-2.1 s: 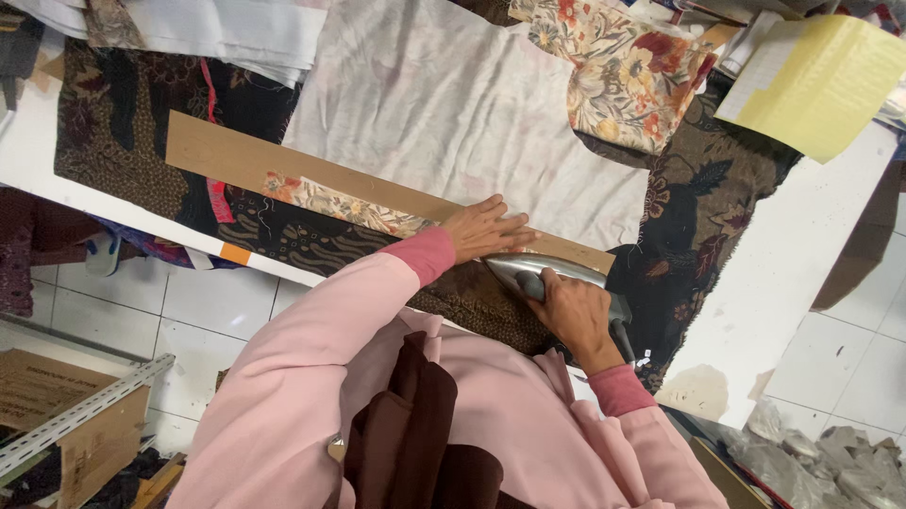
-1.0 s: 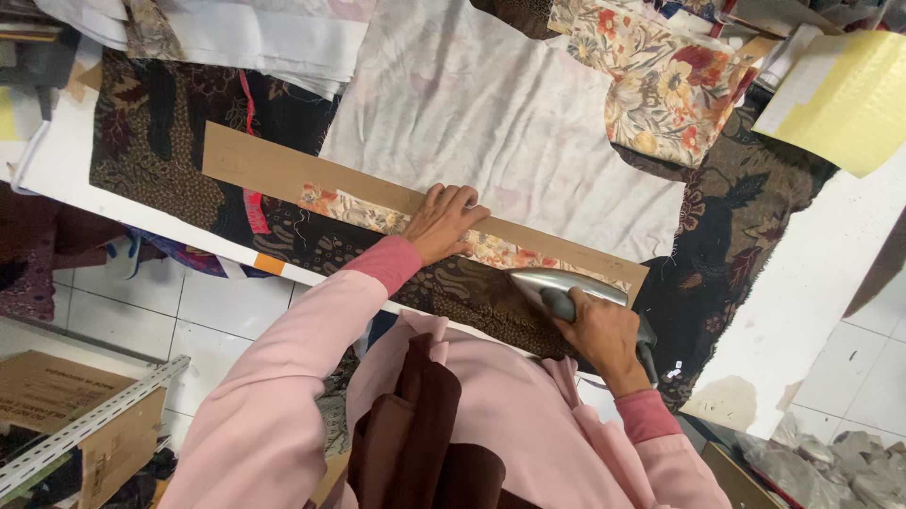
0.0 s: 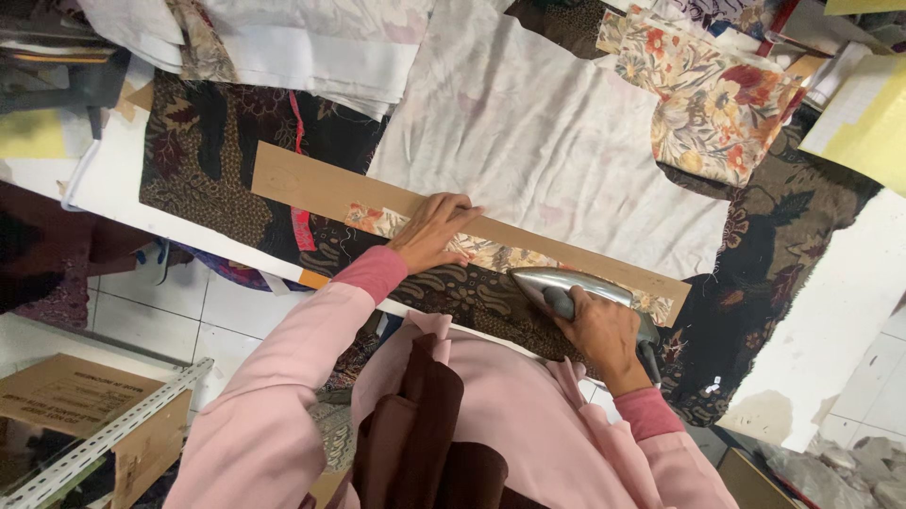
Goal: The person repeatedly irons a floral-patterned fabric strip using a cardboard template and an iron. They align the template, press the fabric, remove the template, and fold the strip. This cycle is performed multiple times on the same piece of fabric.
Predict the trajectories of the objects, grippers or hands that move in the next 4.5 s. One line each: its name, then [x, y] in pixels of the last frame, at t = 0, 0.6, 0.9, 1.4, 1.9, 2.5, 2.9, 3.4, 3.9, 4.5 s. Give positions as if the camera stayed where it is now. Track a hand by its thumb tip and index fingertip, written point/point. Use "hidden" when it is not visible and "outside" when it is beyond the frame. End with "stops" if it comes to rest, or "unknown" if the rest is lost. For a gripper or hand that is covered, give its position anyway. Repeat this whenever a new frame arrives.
grey clothes iron: [578, 296] [542, 292] [518, 277] [515, 273] [484, 275] [456, 258] [453, 258] [421, 252] [386, 234] [409, 232]
left hand: [464, 265]/[482, 206] [459, 252]/[479, 205] [454, 241]/[478, 203] [408, 240]/[431, 189] [406, 234]/[431, 188] [361, 232]/[383, 186] [364, 215]/[382, 188] [362, 214]/[382, 188] [363, 205]/[382, 194] [348, 182]/[383, 184]
right hand: [554, 313]/[573, 299] [521, 317]/[534, 301] [498, 296]/[514, 280] [494, 294]/[512, 275] [462, 297]/[478, 282] [435, 276]/[455, 264] [429, 275]/[455, 270] [400, 272]/[415, 264] [362, 257]/[378, 243] [380, 235]/[394, 224]

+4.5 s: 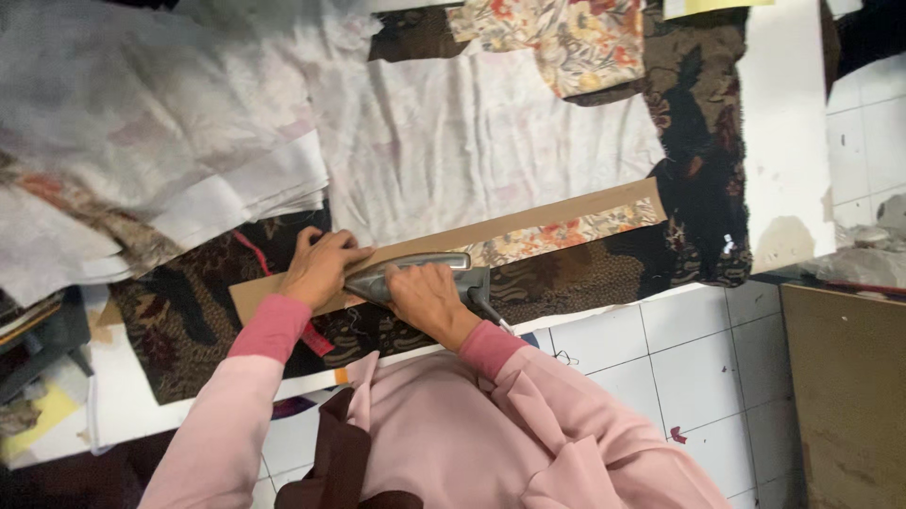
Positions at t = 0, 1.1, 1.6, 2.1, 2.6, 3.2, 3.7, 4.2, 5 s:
grey clothes iron: [416, 277] [752, 161] stops
long brown cardboard template: [456, 242] [454, 226] [443, 227] [414, 231] [227, 181] [248, 194] stops
floral fabric panel with white reverse: [474, 153] [474, 153] [475, 155] [473, 154] [467, 157] [493, 161] [479, 169] [474, 165] [425, 189]
left hand: [340, 266]/[369, 250] [381, 268]/[376, 263] [369, 259]/[368, 250] [352, 245]/[352, 232] [178, 259]/[149, 252] [431, 285]/[430, 275] [404, 296]/[397, 290] [384, 295]/[352, 298] [369, 317]/[345, 311]
right hand: [393, 294]/[399, 278] [659, 220]/[658, 221] [620, 189]/[619, 173] [598, 183]/[593, 170] [597, 192]/[599, 179] [649, 242]/[651, 234] [622, 231]/[625, 237] [605, 205]/[624, 200] [422, 306]/[392, 283]

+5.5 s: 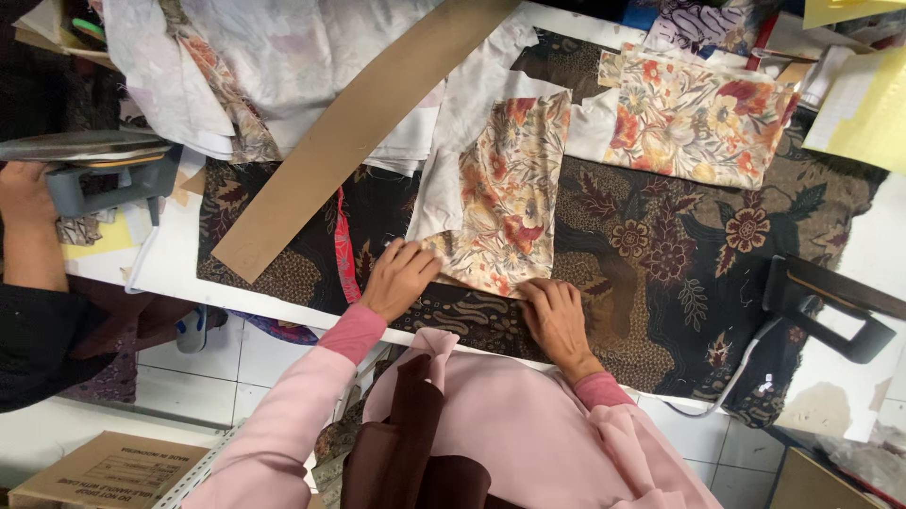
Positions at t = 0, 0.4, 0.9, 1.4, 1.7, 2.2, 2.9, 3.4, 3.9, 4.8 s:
floral fabric panel with white reverse: [500, 188] [502, 194] [494, 192] [495, 190] [495, 186] [498, 186] [503, 178] [745, 201] outside [771, 102]
left hand: [429, 269]/[438, 258] [422, 270]/[439, 255] [425, 286]/[434, 270] [433, 268]/[438, 259] [426, 277]/[434, 267] [427, 273]/[437, 262] [444, 252]/[457, 240] [578, 129]/[589, 117] outside [669, 80]/[700, 42]
right hand: [525, 306]/[523, 284] [541, 308]/[531, 292] [536, 299]/[532, 284] [546, 303]/[535, 287] [541, 306]/[529, 290] [543, 301]/[531, 285] [533, 281]/[538, 264] [811, 243]/[822, 219] outside [860, 109]/[902, 74]

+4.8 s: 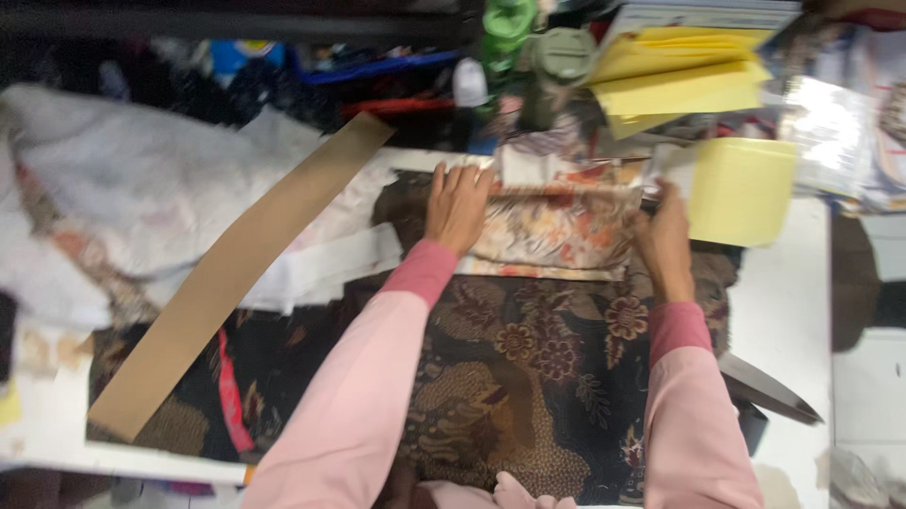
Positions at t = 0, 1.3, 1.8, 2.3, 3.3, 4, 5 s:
long brown cardboard template: [234, 262] [234, 262] [234, 262] [234, 262] [234, 262] [284, 252] [408, 381]
floral fabric panel with white reverse: [184, 191] [204, 224] [221, 233] [405, 319] [440, 330] [450, 326] [450, 326]
left hand: [479, 209]/[491, 180] [231, 326]/[214, 289] [143, 282]/[148, 269] [181, 414]/[182, 391] [306, 437]/[309, 409] [236, 356]/[184, 301] [311, 406]/[327, 349]
right hand: [639, 208]/[658, 179] [290, 283]/[285, 275] [314, 226]/[297, 220] [612, 394]/[588, 371] [578, 463]/[573, 436] [378, 318]/[360, 313] [613, 399]/[616, 390]

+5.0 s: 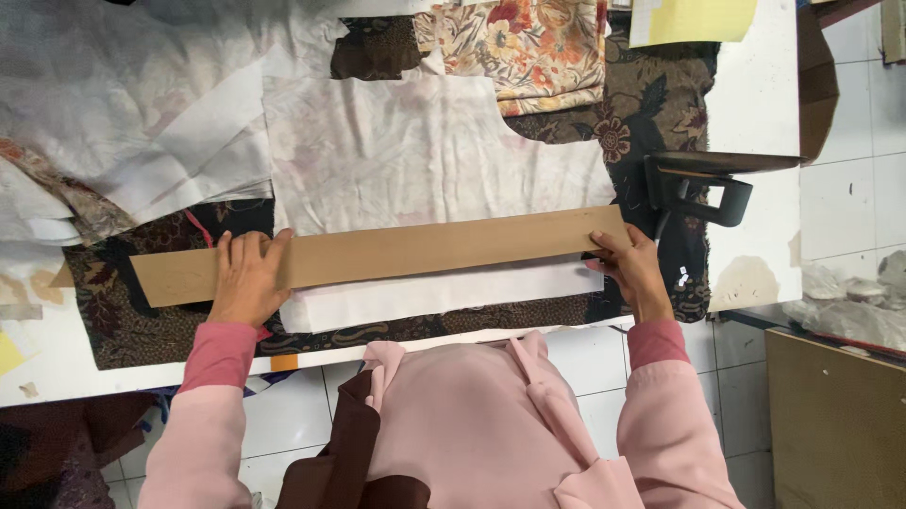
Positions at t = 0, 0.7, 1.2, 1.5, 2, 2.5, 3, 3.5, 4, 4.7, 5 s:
long brown cardboard template: [385, 253] [407, 257] stops
floral fabric panel with white reverse: [418, 184] [418, 184] [429, 190] [434, 189] [428, 178] [434, 188] [434, 187] [440, 179] stops
left hand: [287, 293]/[289, 230] [313, 301]/[278, 232] [388, 319]/[393, 298] [388, 307]/[391, 296] [381, 284]/[383, 276] [376, 276]/[381, 255] [397, 278]/[375, 246] [400, 275]/[380, 245] [396, 278]/[391, 250] [408, 272]/[428, 246] [446, 282]/[428, 244]
right hand: [598, 234]/[601, 227] [585, 252]/[619, 217] [587, 264]/[586, 236] [558, 283]/[554, 260] [568, 274]/[564, 258] [567, 269]/[571, 233] [571, 267]/[572, 230] [574, 267]/[574, 231] [585, 258]/[576, 231] [591, 246]/[577, 228] [593, 245]/[579, 228]

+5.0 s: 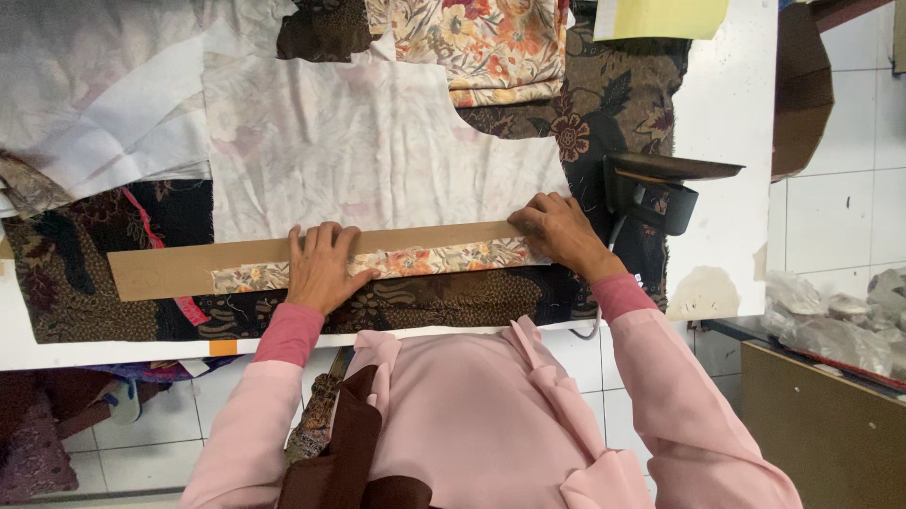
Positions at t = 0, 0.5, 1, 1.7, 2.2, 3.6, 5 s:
grey clothes iron: [660, 187] [660, 187] [660, 187] [660, 187] [660, 187] [660, 187] [488, 274]
left hand: [372, 276]/[354, 235] [376, 277]/[359, 234] [375, 268]/[363, 233] [364, 256]/[359, 231] [362, 254]/[363, 231] [415, 254]/[415, 234] [415, 253]/[417, 229]
right hand: [528, 242]/[514, 223] [530, 261]/[520, 224] [530, 258]/[520, 223] [525, 260]/[515, 226] [528, 264]/[520, 227] [525, 250]/[516, 226] [485, 294]/[499, 278]

